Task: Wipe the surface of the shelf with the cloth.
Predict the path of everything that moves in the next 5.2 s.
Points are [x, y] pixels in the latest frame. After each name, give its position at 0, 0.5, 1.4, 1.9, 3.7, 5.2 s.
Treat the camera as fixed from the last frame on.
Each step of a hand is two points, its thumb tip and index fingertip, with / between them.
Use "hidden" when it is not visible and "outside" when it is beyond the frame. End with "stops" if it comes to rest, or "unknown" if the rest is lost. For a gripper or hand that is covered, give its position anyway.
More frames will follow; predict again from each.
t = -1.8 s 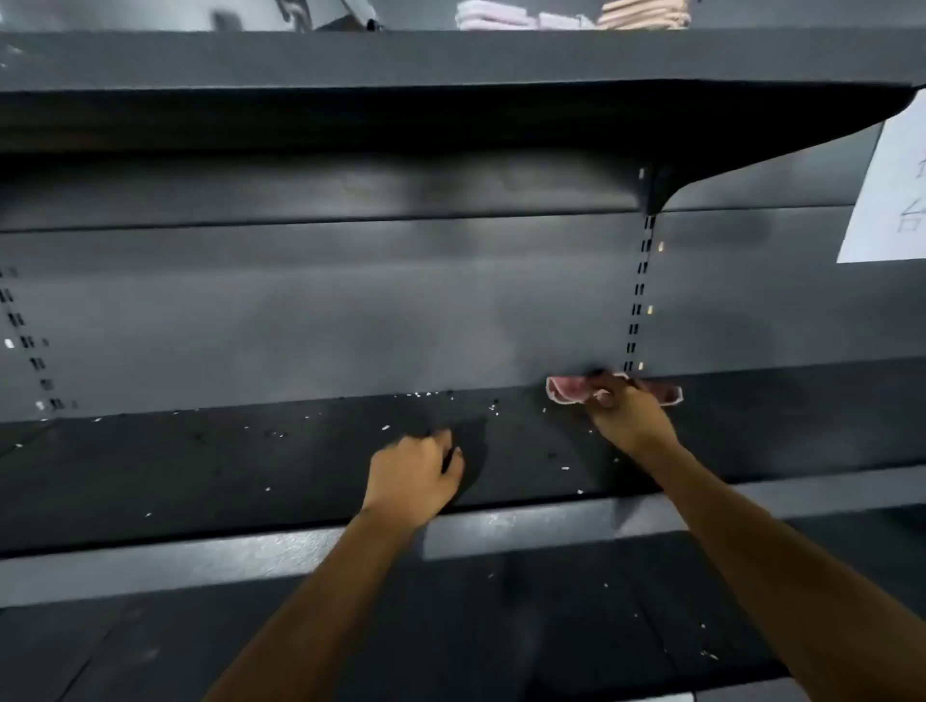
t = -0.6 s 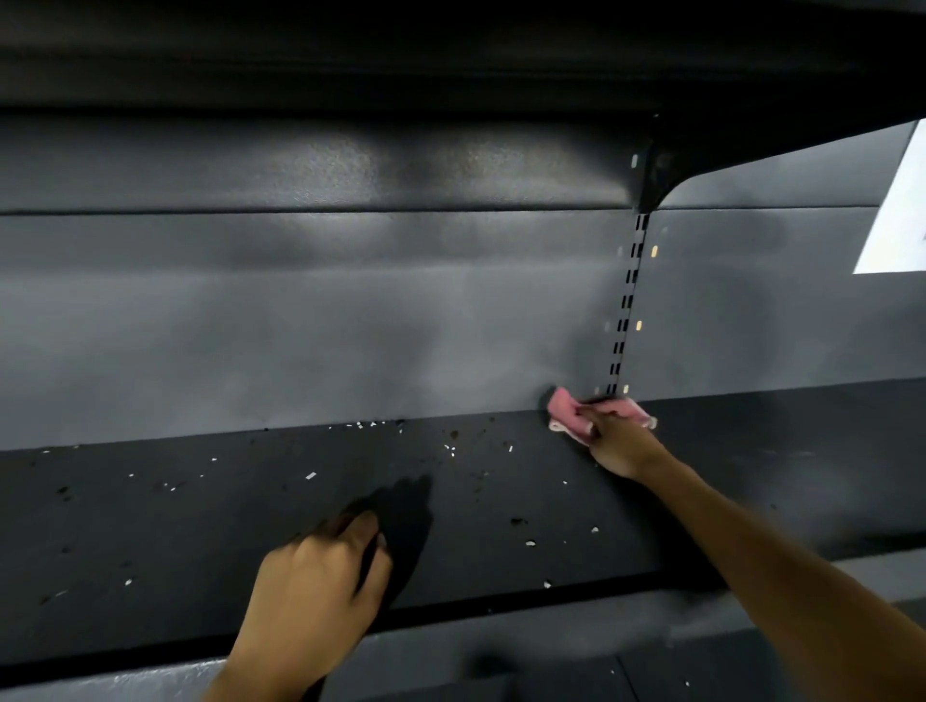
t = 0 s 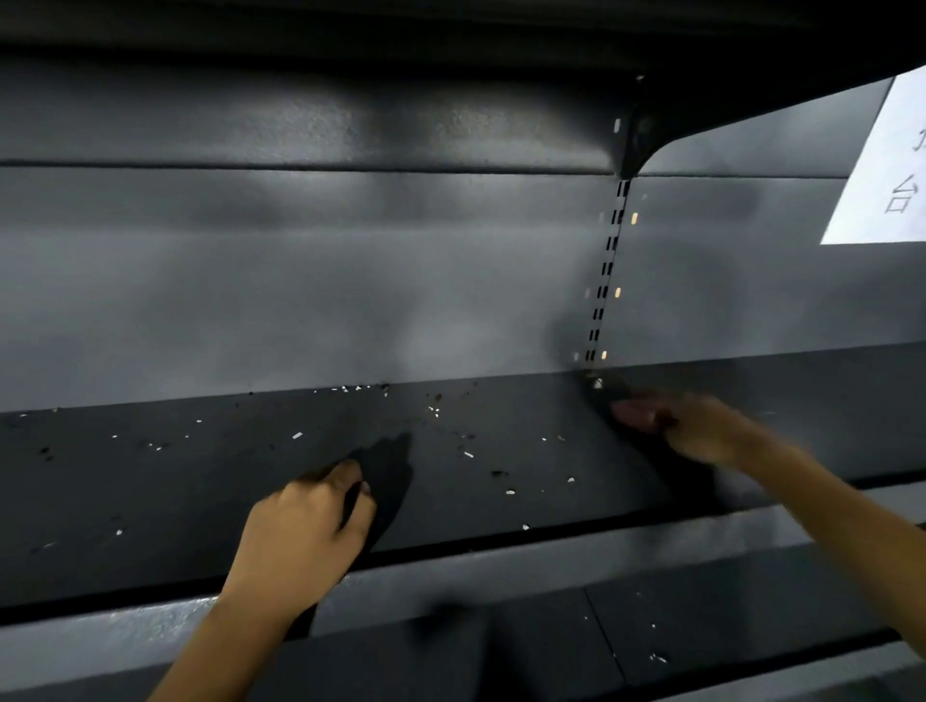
pink cloth: [642, 414] [463, 429] [403, 480] [383, 525] [432, 391] [377, 545]
left hand: [365, 484]/[362, 485] [349, 496]/[344, 500] [271, 568]/[261, 583] [270, 569]/[260, 580] [246, 548]/[269, 561] [245, 584]/[234, 598]
right hand: [650, 425]/[635, 400] [463, 411]/[438, 405] [425, 475]/[384, 462] [426, 535]/[366, 549] [390, 407]/[379, 385] [391, 554]/[364, 549]

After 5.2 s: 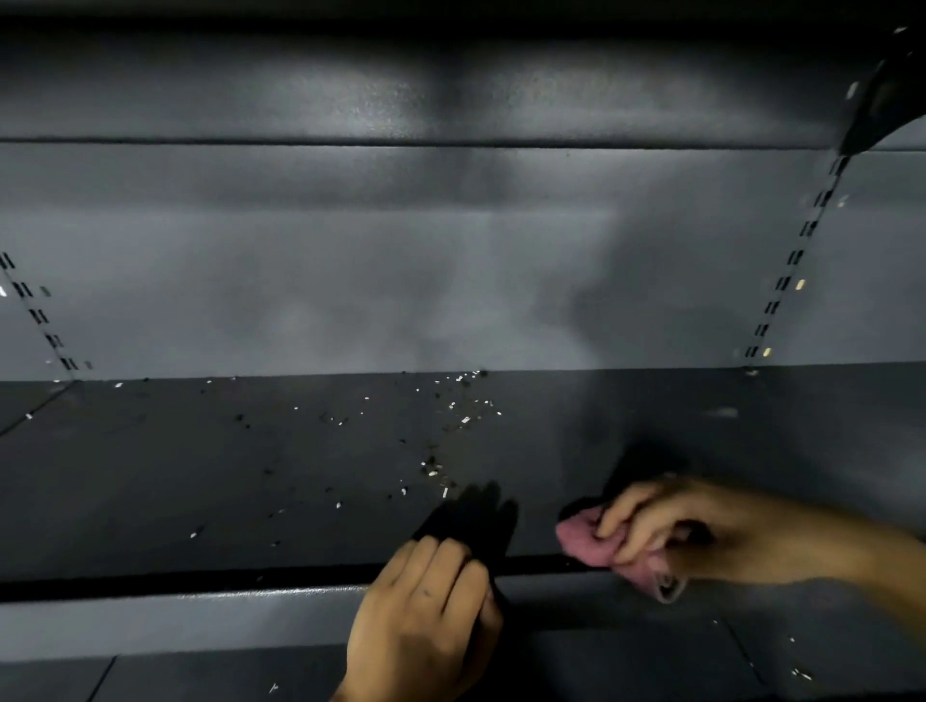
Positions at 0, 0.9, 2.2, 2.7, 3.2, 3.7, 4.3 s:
pink cloth: [615, 547] [412, 443] [557, 371] [427, 379] [448, 358] [316, 410] [457, 500]
crumbs and rice grains: [451, 427] [437, 388] [321, 414] [321, 414] [321, 414] [274, 418] [209, 418]
left hand: [481, 571]/[467, 582] [466, 573]/[464, 587] [378, 528]/[425, 537] unknown
right hand: [632, 558]/[601, 550] [424, 453]/[385, 441] [552, 363]/[545, 370] [432, 398]/[417, 386] [450, 384]/[437, 361] [300, 423]/[290, 399] [467, 540]/[437, 480]

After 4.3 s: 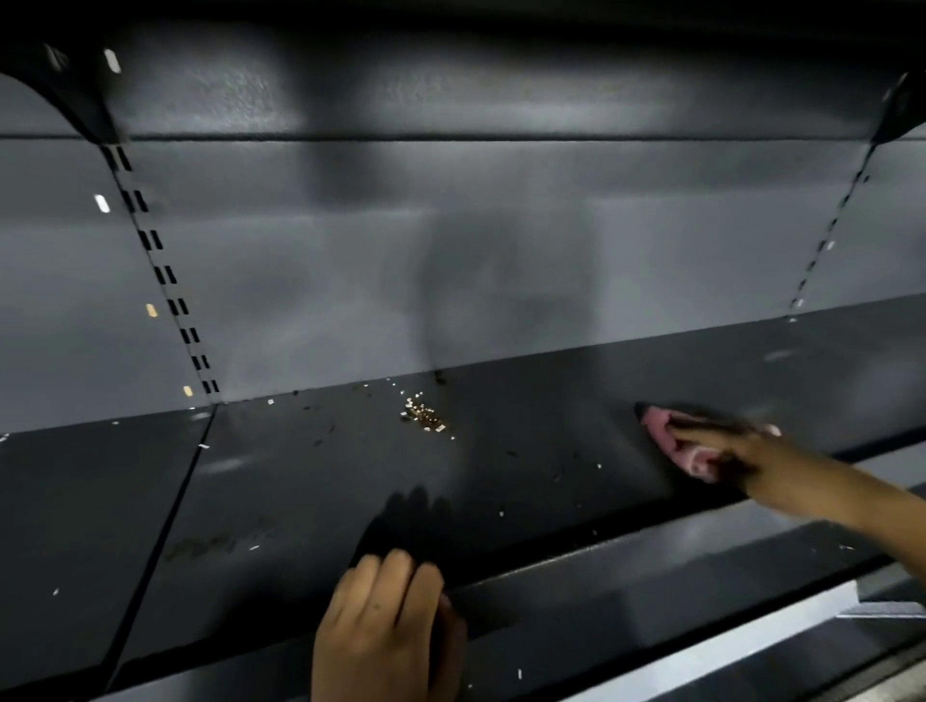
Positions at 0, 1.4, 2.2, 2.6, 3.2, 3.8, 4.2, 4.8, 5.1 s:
pink cloth: [686, 441] [459, 497] [232, 571] [230, 466] [276, 445] [438, 498] [444, 355] [415, 406] [532, 375]
crumbs and rice grains: [422, 414] [422, 414] [422, 414] [422, 414] [422, 414] [422, 414] [422, 414] [378, 388] [364, 392]
left hand: [434, 585]/[426, 588] [349, 626]/[366, 622] [294, 632]/[313, 617] [305, 631]/[314, 612] [314, 646]/[324, 609] [358, 557]/[355, 567] [346, 564]/[345, 570] [348, 565]/[347, 558] [349, 564]/[346, 558]
right hand: [704, 471]/[660, 429] [505, 487]/[452, 508] [305, 577]/[217, 627] [262, 482]/[200, 499] [313, 444]/[239, 448] [473, 509]/[412, 519] [451, 355]/[423, 325] [424, 423]/[389, 396] [542, 374]/[518, 345]

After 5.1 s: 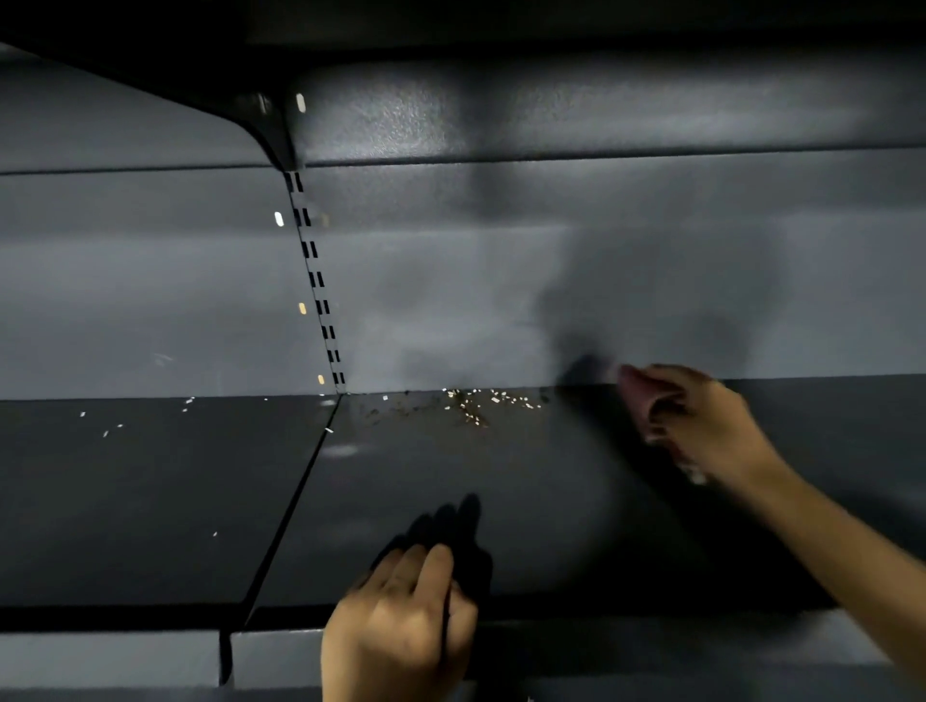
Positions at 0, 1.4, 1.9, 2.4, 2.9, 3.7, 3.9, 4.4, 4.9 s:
pink cloth: [648, 408] [734, 460] [470, 433] [575, 410] [399, 405] [352, 413] [299, 413] [449, 420] [305, 423]
crumbs and rice grains: [477, 402] [477, 402] [448, 399] [443, 402] [371, 409] [297, 401] [232, 414] [206, 415] [229, 417]
left hand: [445, 570]/[441, 563] [448, 576]/[438, 582] [467, 577]/[492, 559] [220, 537]/[265, 541] [209, 588]/[235, 588] [213, 589]/[210, 607] [216, 594]/[216, 598] [199, 582]/[202, 610] [207, 581]/[226, 586]
right hand: [661, 408]/[635, 374] [813, 479]/[800, 472] [464, 432]/[460, 452] [568, 426]/[573, 402] [406, 410]/[401, 384] [352, 412]/[357, 399] [289, 410]/[303, 402] [438, 431]/[447, 409] [310, 429]/[309, 402]

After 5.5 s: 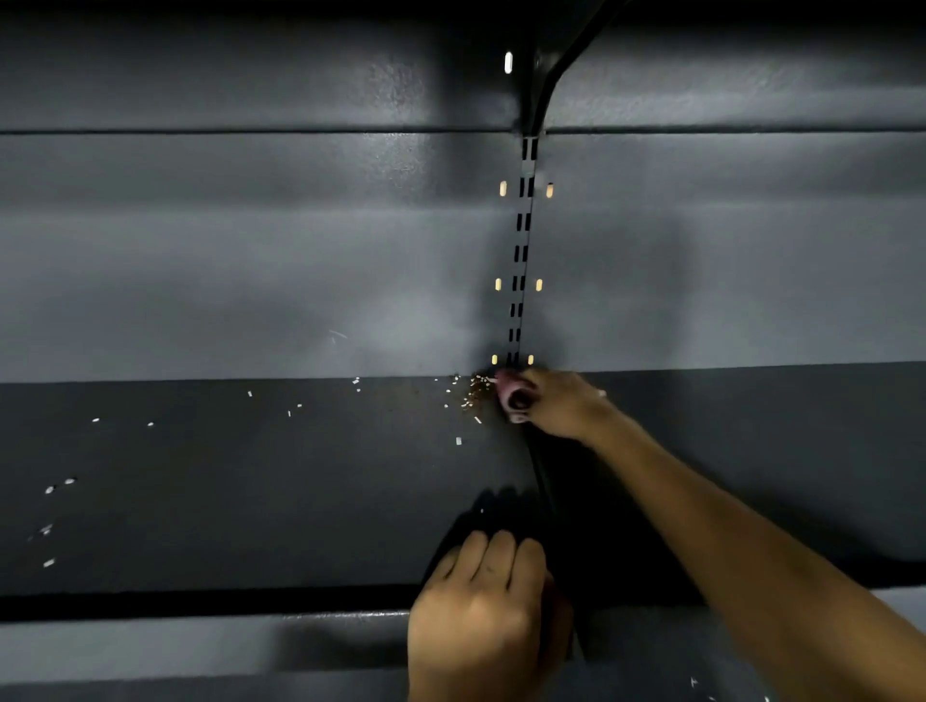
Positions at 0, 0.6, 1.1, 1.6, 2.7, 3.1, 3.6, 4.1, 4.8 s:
pink cloth: [515, 397] [515, 430] [515, 465] [529, 589] [500, 581] [413, 474] [502, 411] [354, 410] [392, 403]
crumbs and rice grains: [475, 394] [391, 406] [391, 406] [391, 406] [391, 406] [391, 406] [391, 406] [335, 398] [315, 413]

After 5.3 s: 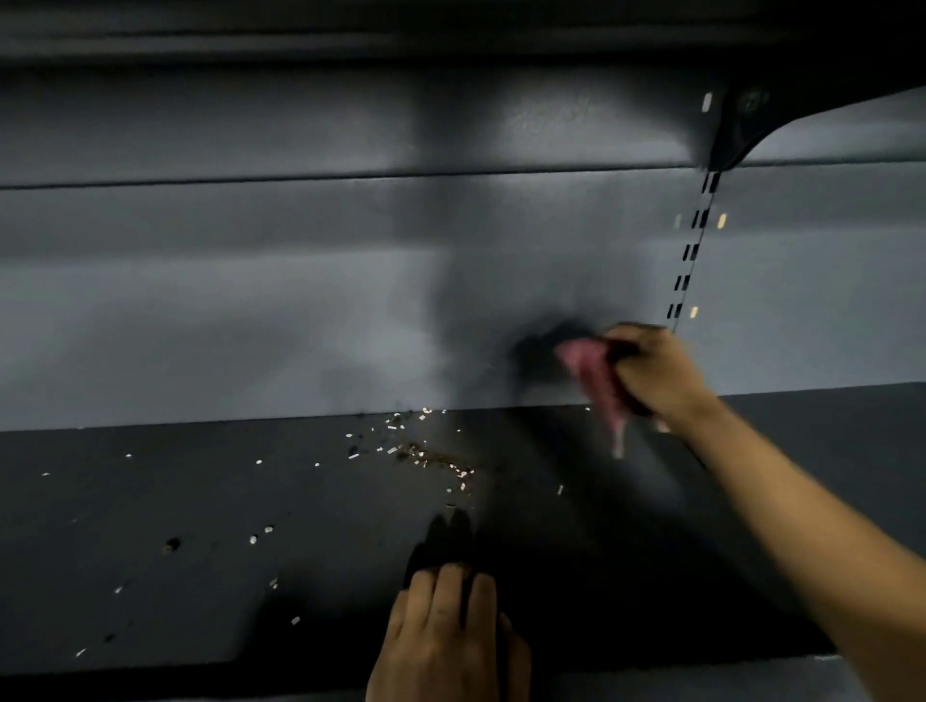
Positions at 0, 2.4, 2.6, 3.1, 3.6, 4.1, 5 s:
pink cloth: [598, 382] [403, 540] [374, 475] [321, 600] [250, 654] [433, 391] [429, 408]
crumbs and rice grains: [417, 450] [356, 492] [349, 491] [326, 488] stops
left hand: [507, 628]/[497, 615] [372, 677]/[391, 680] [374, 685]/[391, 689] [389, 684]/[405, 680] [376, 680]/[403, 665] [382, 676]/[393, 682] [398, 651]/[396, 664]
right hand: [620, 360]/[585, 350] [356, 573]/[329, 586] [393, 469]/[358, 445] [358, 594]/[329, 612] [257, 661]/[215, 649] [421, 363]/[403, 338] [426, 394]/[414, 403]

